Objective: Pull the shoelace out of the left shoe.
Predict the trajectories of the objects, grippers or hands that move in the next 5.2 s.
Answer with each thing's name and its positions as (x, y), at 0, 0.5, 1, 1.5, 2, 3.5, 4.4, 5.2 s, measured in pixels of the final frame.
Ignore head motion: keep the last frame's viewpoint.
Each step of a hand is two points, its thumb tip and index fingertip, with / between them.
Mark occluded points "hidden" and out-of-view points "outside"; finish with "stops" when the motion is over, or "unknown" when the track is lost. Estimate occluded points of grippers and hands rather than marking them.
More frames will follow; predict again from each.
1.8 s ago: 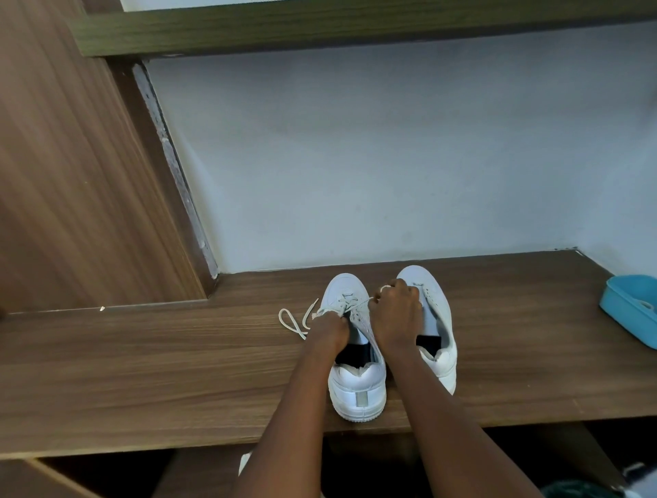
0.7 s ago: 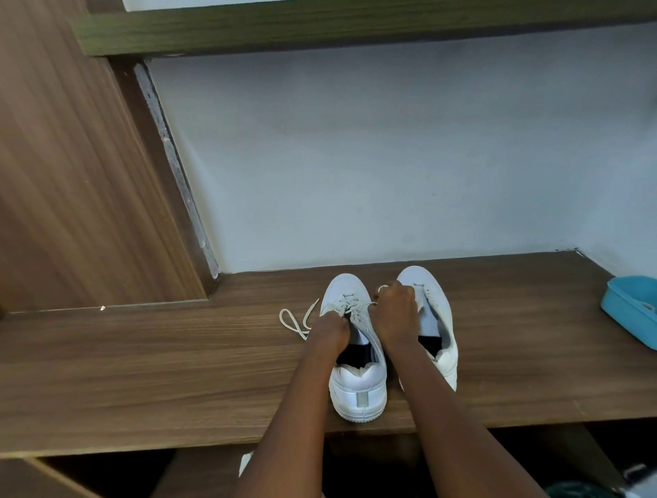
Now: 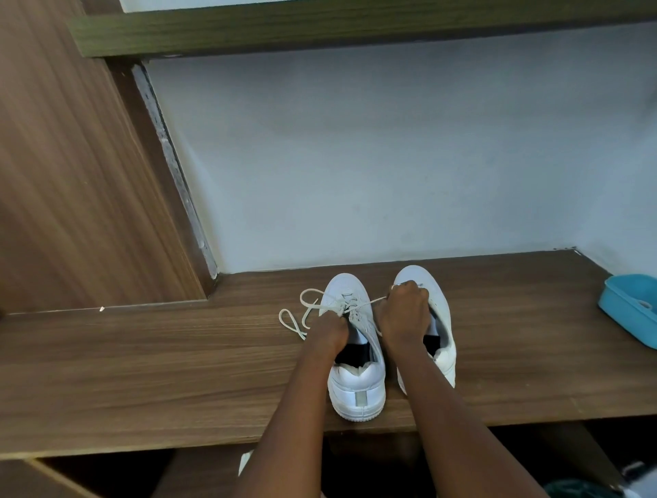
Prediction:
white shoelace: (326, 306) (326, 306) (333, 307) (337, 306) (340, 307) (345, 305) (342, 303) (349, 301)
right hand: (397, 294)/(397, 293) (360, 297)/(361, 294) (391, 295)/(385, 289) (376, 292)/(372, 293) (364, 303)/(362, 294) (376, 300)/(371, 294) (348, 302)/(348, 304) (365, 297)/(360, 300)

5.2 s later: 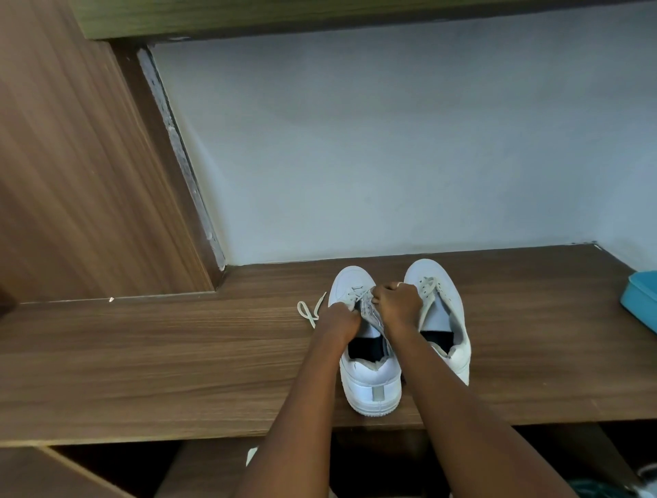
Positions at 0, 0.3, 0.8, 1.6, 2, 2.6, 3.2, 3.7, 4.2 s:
white shoelace: (359, 295) (354, 298) (364, 294) (373, 295) (357, 299) (368, 296) (362, 296) stops
right hand: (376, 291)/(371, 294) (369, 291)/(359, 283) (395, 286)/(387, 279) (407, 277)/(403, 276) (368, 289)/(361, 286) (415, 279)/(409, 273) (383, 285)/(378, 283) (395, 286)/(390, 276) (386, 286)/(380, 286)

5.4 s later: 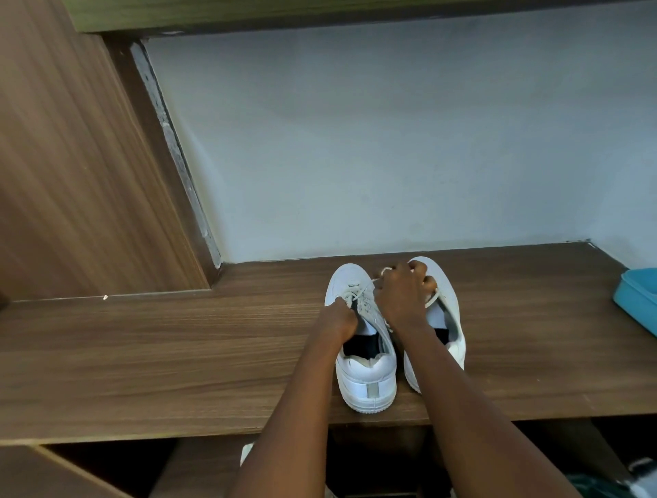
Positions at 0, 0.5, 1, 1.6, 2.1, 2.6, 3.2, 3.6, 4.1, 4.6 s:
left hand: (344, 310)/(347, 306) (344, 310)/(342, 304) (344, 311)/(346, 308) (344, 311)/(347, 308) (348, 306)/(345, 307) (345, 300)/(352, 303) (344, 299)/(347, 306) (343, 299)/(341, 300) (350, 293)/(354, 288) (332, 298)/(332, 286)
right hand: (385, 284)/(377, 274) (392, 280)/(386, 283) (372, 287)/(366, 286) (372, 290)/(363, 284) (384, 288)/(377, 289) (388, 290)/(384, 287) (387, 295)/(375, 296) (387, 298)/(374, 300) (384, 297)/(376, 298) (388, 300)/(379, 301)

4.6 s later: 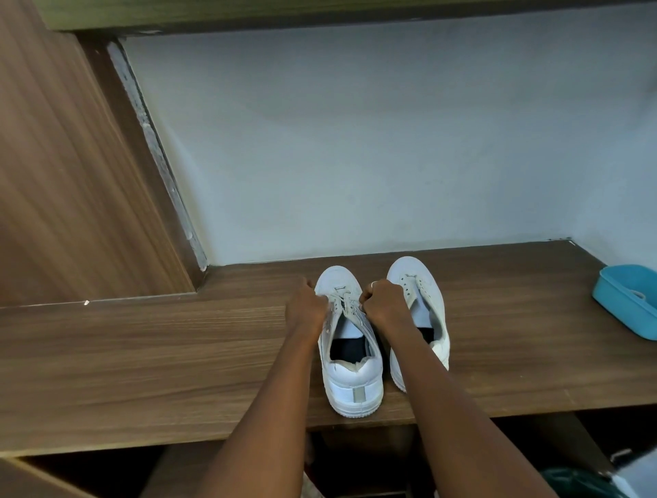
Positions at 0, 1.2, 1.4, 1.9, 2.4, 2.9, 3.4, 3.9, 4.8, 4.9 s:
left hand: (318, 300)/(318, 287) (328, 297)/(340, 283) (329, 292)/(337, 286) (309, 293)/(312, 284) (324, 292)/(332, 287) (318, 302)/(334, 284) (319, 293)/(329, 287) (327, 302)/(339, 291) (330, 297)/(336, 292) (331, 295)/(335, 293)

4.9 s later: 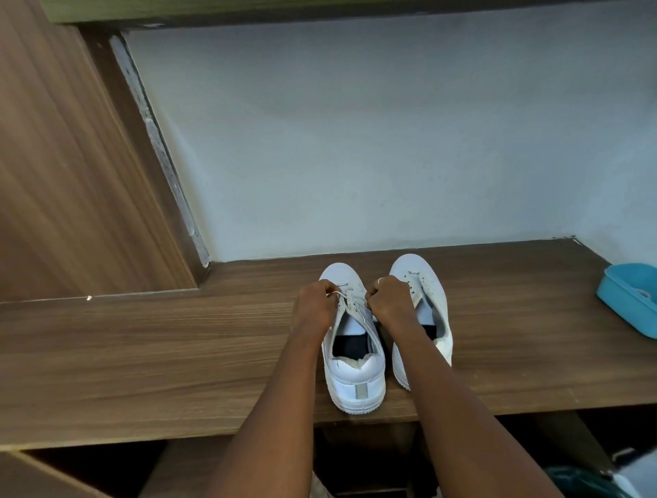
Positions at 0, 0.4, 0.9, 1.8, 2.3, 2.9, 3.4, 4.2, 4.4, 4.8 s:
left hand: (333, 291)/(337, 290) (316, 295)/(318, 291) (333, 291)/(334, 296) (330, 291)/(334, 307) (320, 306)/(326, 281) (315, 296)/(320, 289) (331, 292)/(340, 289) (326, 302)/(339, 280) (336, 292)/(341, 288) (320, 297)/(329, 296)

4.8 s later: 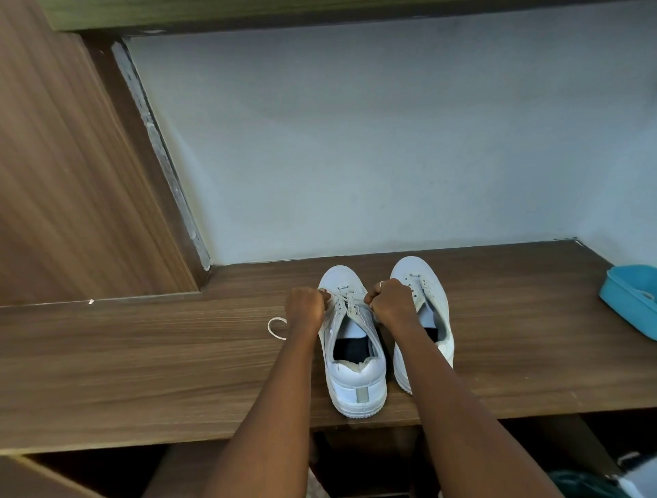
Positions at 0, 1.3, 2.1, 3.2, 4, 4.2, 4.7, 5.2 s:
white shoelace: (328, 299) (310, 301) (293, 325) (331, 297) (324, 298) (327, 300) (332, 299) (321, 298)
left hand: (321, 300)/(330, 299) (304, 303)/(304, 308) (332, 296)/(341, 292) (315, 296)/(324, 290) (307, 291)/(318, 286) (317, 292)/(341, 276) (335, 288)/(338, 288) (305, 291)/(306, 278)
right hand: (381, 300)/(370, 300) (380, 300)/(371, 303) (371, 301)/(362, 300) (368, 299)/(354, 295) (372, 298)/(358, 296) stops

